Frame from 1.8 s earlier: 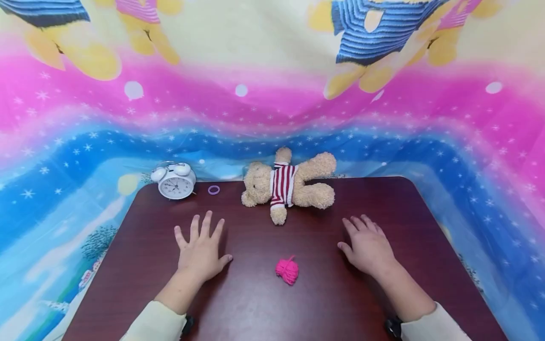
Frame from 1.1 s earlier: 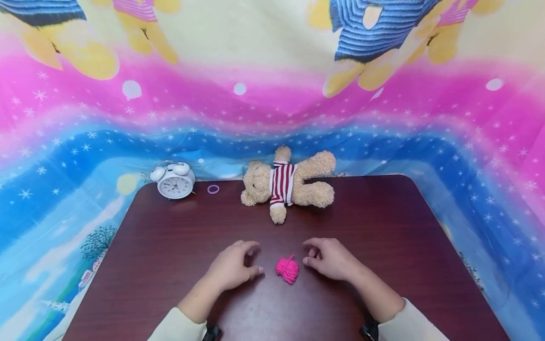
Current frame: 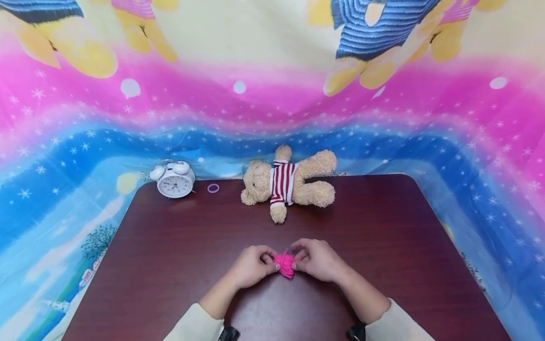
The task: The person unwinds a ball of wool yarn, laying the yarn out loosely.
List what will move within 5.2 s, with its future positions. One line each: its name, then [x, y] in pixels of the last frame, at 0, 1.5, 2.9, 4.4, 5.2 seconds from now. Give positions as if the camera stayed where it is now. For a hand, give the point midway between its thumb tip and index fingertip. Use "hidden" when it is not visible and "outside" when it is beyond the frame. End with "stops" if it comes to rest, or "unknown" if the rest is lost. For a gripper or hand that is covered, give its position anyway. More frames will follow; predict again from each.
pink ball of wool yarn: [285, 265] [284, 244] [281, 242] [256, 227] [251, 227]
left hand: [274, 262] [273, 240] [269, 238] [255, 228] [250, 227]
right hand: [288, 256] [280, 235] [305, 207] [332, 210] [360, 201]

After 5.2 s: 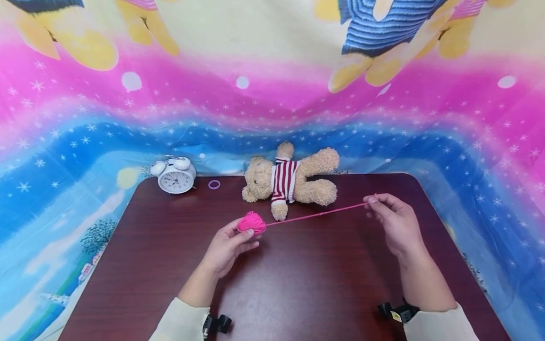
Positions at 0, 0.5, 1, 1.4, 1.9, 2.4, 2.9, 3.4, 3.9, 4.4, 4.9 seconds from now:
pink ball of wool yarn: [252, 224] [248, 229] [243, 228] [239, 232] [229, 230] [206, 228] [186, 228] [179, 228] [177, 229] [181, 232] [190, 232]
left hand: [251, 224] [248, 226] [241, 223] [237, 225] [227, 225] [206, 222] [186, 221] [178, 221] [177, 222] [180, 225] [189, 223]
right hand: [363, 200] [371, 201] [388, 198] [402, 200] [418, 198] [428, 200] [437, 204] [443, 208] unknown

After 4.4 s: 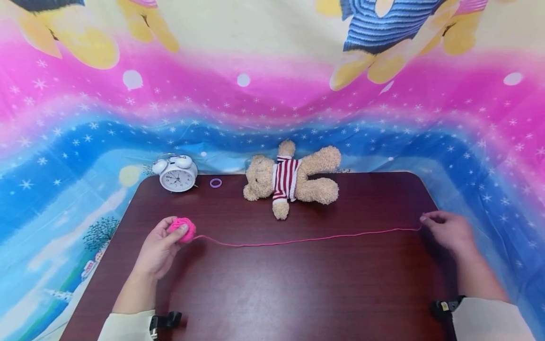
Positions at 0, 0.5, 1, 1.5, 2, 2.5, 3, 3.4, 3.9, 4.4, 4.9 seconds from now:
pink ball of wool yarn: [182, 230] [191, 230] [199, 228] [205, 225] [213, 224] [221, 224] [229, 225] [234, 226] [236, 226] [230, 225] [225, 226]
left hand: [181, 223] [190, 221] [194, 222] [201, 219] [208, 216] [217, 215] [224, 214] [231, 215] [232, 215] [226, 216] [223, 217]
right hand: [417, 216] [398, 227] [377, 223] [351, 221] [322, 221] [297, 225] [269, 230] [250, 231] [244, 233] [251, 231] [267, 226]

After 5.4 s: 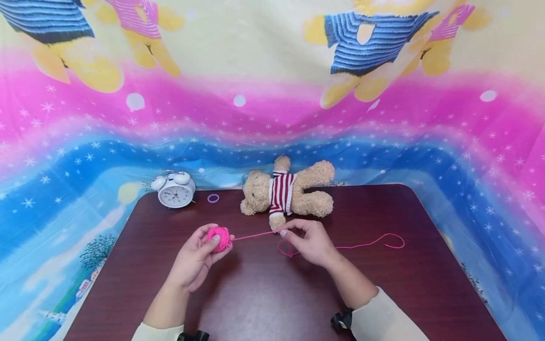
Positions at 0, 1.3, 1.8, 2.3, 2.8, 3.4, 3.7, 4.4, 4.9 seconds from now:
pink ball of wool yarn: [218, 239] [211, 238] [204, 240] [200, 240] [194, 241] [185, 244] [181, 245] [170, 245] [169, 245]
left hand: [215, 230] [208, 231] [203, 232] [198, 232] [193, 233] [183, 235] [179, 236] [166, 235] [172, 236]
right hand: [277, 232] [326, 212] [350, 209] [374, 208] [398, 206] [427, 210] [436, 213] [444, 214] [427, 219]

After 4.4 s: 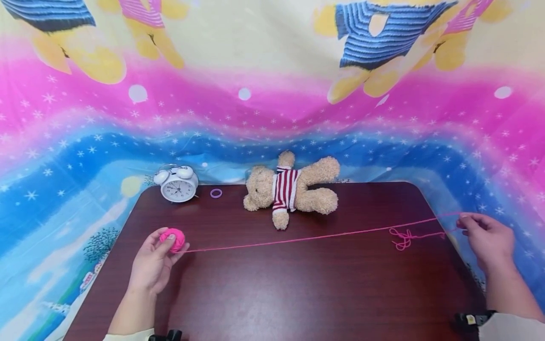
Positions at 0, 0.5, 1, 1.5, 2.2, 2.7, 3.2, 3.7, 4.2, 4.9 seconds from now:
pink ball of wool yarn: [173, 241] [172, 240] [180, 239] [189, 236] [198, 234] [206, 231] [213, 229] [220, 226] [231, 226] [237, 229]
left hand: [169, 231] [175, 231] [185, 231] [192, 230] [197, 227] [203, 228] [210, 225] [217, 225] [227, 224] [234, 226]
right hand: [452, 214] [434, 218] [404, 221] [390, 218] [362, 215] [338, 217] [315, 221] [290, 226] [262, 234] [245, 239]

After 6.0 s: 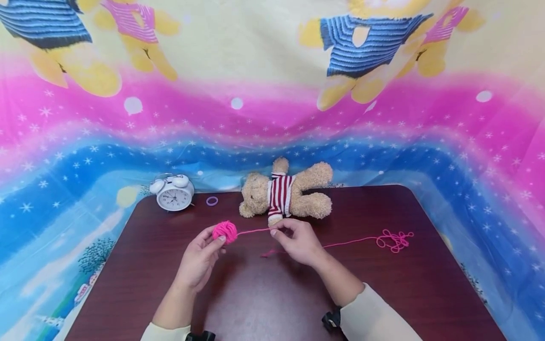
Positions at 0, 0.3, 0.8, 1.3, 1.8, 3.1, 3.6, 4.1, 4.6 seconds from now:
pink ball of wool yarn: [225, 232] [224, 232] [221, 235] [218, 236] [212, 237] [201, 245] [195, 245] [195, 249] [192, 244]
left hand: [221, 230] [220, 231] [216, 233] [214, 232] [209, 232] [199, 234] [195, 234] [195, 235] [191, 238]
right hand: [267, 231] [276, 227] [290, 222] [299, 219] [315, 216] [362, 209] [383, 205] [392, 204] [400, 203]

